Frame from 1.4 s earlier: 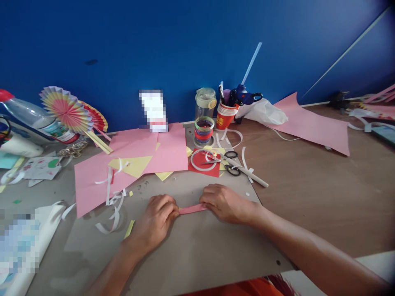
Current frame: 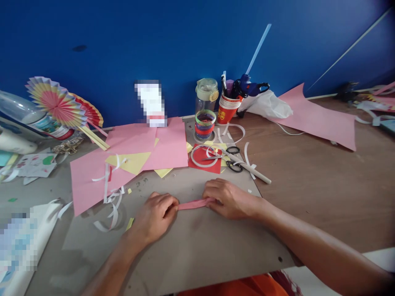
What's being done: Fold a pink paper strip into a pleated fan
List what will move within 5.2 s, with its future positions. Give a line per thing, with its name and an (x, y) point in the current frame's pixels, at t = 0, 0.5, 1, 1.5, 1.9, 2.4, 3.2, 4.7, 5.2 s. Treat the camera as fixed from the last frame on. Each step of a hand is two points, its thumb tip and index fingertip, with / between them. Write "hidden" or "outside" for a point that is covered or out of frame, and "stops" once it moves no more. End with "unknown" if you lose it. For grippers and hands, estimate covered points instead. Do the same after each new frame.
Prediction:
pink pleated paper strip: (193, 205) (191, 203) (191, 204) (192, 202) (192, 200) (192, 200) (191, 199) (198, 201) (201, 200)
left hand: (175, 205)/(176, 211) (175, 205)/(177, 210) (174, 206)/(175, 211) (172, 204)/(176, 208) (173, 205)/(180, 206) (174, 207)/(180, 203) (172, 206)/(177, 206) (186, 210)/(187, 191) (203, 208)/(200, 199)
right hand: (209, 202)/(209, 205) (208, 197)/(207, 201) (210, 196)/(211, 202) (209, 196)/(208, 199) (210, 198)/(210, 203) (216, 197)/(205, 201) (215, 196)/(207, 201) (219, 186)/(219, 191) (216, 188)/(216, 193)

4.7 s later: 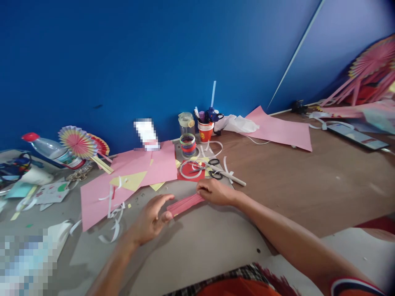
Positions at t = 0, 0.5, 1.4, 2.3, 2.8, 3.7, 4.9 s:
pink pleated paper strip: (185, 205) (188, 205) (175, 199) (170, 206) (166, 197) (170, 198) (173, 191)
left hand: (173, 211)/(175, 197) (189, 212)/(187, 205) (177, 196)/(177, 200) (173, 198)/(170, 200) (170, 192)/(169, 194) (171, 194)/(168, 197) (171, 196)/(173, 198)
right hand: (202, 191)/(202, 196) (199, 193)/(199, 197) (175, 195)/(179, 196) (175, 199)/(170, 200) (177, 194)/(172, 189) (171, 195)/(173, 198) (171, 194)/(175, 192)

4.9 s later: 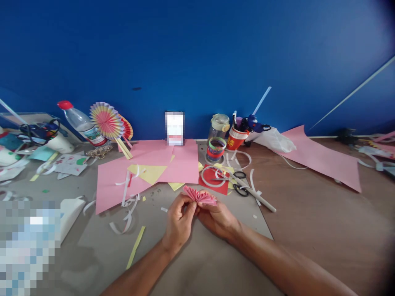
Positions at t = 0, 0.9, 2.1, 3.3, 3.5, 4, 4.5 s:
pink pleated paper strip: (199, 197) (197, 197) (199, 196) (199, 191) (196, 193) (189, 202) (194, 207)
left hand: (195, 202)/(196, 204) (193, 195)/(193, 201) (195, 201)/(195, 204) (196, 195)/(194, 201) (193, 194)/(191, 187) (198, 203)/(195, 191) (199, 217)/(205, 196)
right hand: (198, 202)/(199, 198) (197, 203)/(196, 202) (197, 202)/(196, 201) (198, 196)/(200, 203) (197, 200)/(199, 205) (195, 204)/(201, 207) (204, 204)/(203, 208)

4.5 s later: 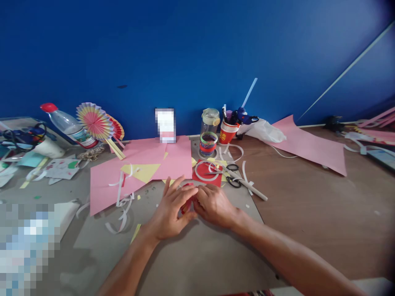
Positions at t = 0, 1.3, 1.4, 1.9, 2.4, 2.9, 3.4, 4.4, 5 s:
pink pleated paper strip: (187, 202) (192, 202) (191, 200) (195, 200) (198, 200) (196, 196) (199, 197) (196, 200) (196, 199)
left hand: (191, 211)/(196, 190) (191, 202)/(193, 190) (191, 201)/(192, 189) (197, 201)/(196, 195) (196, 200)/(193, 213) (195, 194)/(202, 203) (191, 194)/(207, 205) (202, 204)/(205, 210) (203, 205)/(202, 216)
right hand: (196, 198)/(196, 202) (199, 199)/(200, 199) (196, 200)/(197, 198) (194, 191)/(199, 196) (196, 188)/(200, 194) (196, 184)/(199, 194) (198, 185)/(198, 189) (194, 189)/(196, 194) (195, 188)/(194, 199)

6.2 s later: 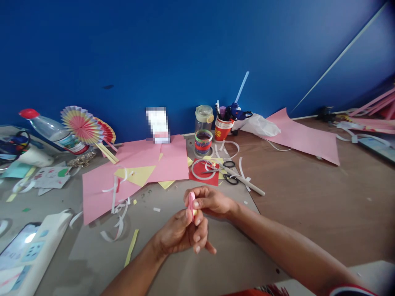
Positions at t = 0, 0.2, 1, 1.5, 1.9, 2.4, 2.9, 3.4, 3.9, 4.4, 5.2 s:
pink pleated paper strip: (191, 205) (193, 203) (194, 192) (192, 192) (188, 193) (190, 193) (190, 194) (188, 193) (188, 200) (193, 205) (195, 205)
left hand: (191, 207)/(198, 225) (187, 203)/(208, 220) (196, 200)/(195, 207) (192, 200)/(191, 203) (194, 202)/(185, 195) (185, 193)/(186, 195) (187, 195)/(185, 194) (185, 194)/(183, 189) (168, 184)/(169, 183) (185, 203)/(185, 192) (185, 201)/(185, 201)
right hand: (194, 205)/(188, 206) (192, 198)/(191, 202) (190, 192)/(193, 196) (193, 190)/(190, 191) (190, 193)/(186, 186) (194, 193)/(186, 188) (193, 194)/(186, 186) (194, 194)/(186, 181) (194, 204)/(181, 201) (194, 204)/(182, 196) (213, 170)/(204, 168)

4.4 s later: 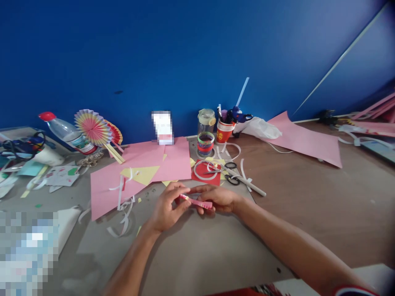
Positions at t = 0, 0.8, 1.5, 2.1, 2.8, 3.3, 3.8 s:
thin white tape roll: (206, 170) (206, 170) (203, 169) (208, 153) (197, 151) (183, 177) (184, 174)
left hand: (187, 200)/(188, 190) (188, 200)/(187, 200) (180, 195)/(182, 192) (175, 190)/(178, 191) (170, 188)/(172, 186) (169, 190)/(166, 178) (177, 198)/(175, 180)
right hand: (197, 202)/(185, 195) (214, 170)/(207, 169) (204, 178)/(200, 179) (223, 155)/(219, 155) (209, 152)/(207, 158) (191, 188)/(188, 190) (191, 186)/(189, 189)

